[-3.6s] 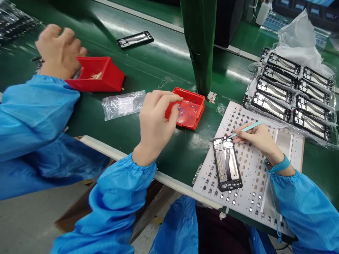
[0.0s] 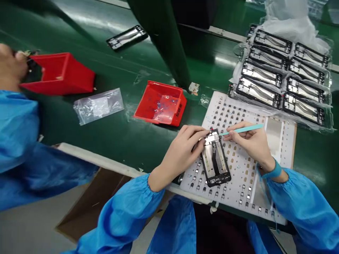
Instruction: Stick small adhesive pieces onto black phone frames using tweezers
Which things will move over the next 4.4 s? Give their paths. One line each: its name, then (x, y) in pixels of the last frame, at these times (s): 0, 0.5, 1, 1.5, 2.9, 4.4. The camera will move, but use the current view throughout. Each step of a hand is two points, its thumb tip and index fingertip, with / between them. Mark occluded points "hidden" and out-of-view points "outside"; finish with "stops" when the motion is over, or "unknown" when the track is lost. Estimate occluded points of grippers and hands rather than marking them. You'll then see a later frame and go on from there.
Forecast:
teal tweezers: (243, 130) (232, 127) (233, 128) (233, 129) (230, 139) (228, 147)
right hand: (229, 133)/(229, 132) (219, 129)/(221, 128) (219, 129)/(221, 129) (220, 131)/(221, 130) (220, 138)/(214, 138) (219, 141)/(214, 142)

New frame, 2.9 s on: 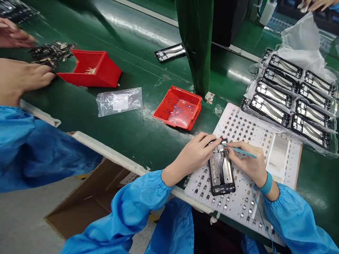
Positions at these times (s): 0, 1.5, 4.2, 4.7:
teal tweezers: (240, 151) (238, 158) hidden hidden
left hand: (213, 147)/(222, 141) (213, 147)/(223, 141) (236, 59)/(232, 53) unknown

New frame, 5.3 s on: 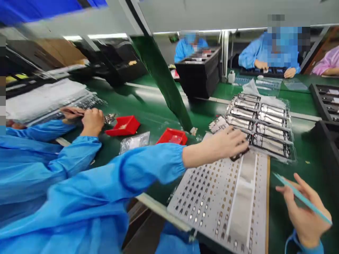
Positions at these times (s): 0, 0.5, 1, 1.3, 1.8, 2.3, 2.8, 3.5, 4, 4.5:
teal tweezers: (302, 198) (235, 164) (231, 159) (231, 159) (223, 172) (213, 180) (222, 161) (222, 160) (235, 164) (243, 172)
black phone frame: (229, 138) (203, 179) (202, 185) (201, 183) (195, 182) (195, 182) (195, 182) (200, 184) (202, 186) (202, 185)
left hand: (229, 146)/(241, 144) (203, 207)/(214, 206) (190, 186)/(207, 177) (192, 172)/(203, 165) (198, 170)/(201, 170) (193, 173)/(192, 177) (161, 143)/(163, 143) (196, 167)/(204, 163) (198, 169)/(207, 163) (198, 168)/(208, 160)
right hand: (285, 184)/(295, 173) (223, 164)/(228, 165) (221, 157)/(226, 160) (221, 158)/(225, 159) (214, 173)/(216, 173) (204, 180)/(202, 175) (211, 159)/(216, 161) (211, 159)/(215, 161) (223, 161)/(226, 162) (230, 169)/(233, 170)

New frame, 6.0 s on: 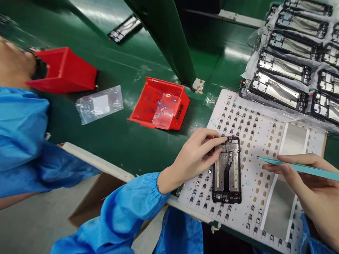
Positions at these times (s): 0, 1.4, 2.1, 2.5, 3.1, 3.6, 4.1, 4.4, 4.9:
teal tweezers: (299, 168) (263, 142) outside outside outside outside (263, 139) stops
left hand: (219, 147)/(227, 141) (213, 145)/(224, 139) (221, 147)/(231, 139) (282, 188)/(296, 179) (276, 183)/(292, 178) (242, 153)/(258, 152) (223, 141)/(230, 137) stops
right hand: (277, 170)/(282, 162) (246, 144)/(247, 139) (334, 161)/(329, 161) (322, 175)/(319, 174) (317, 176)/(315, 175) (314, 172)/(313, 168) (246, 139)/(248, 139) stops

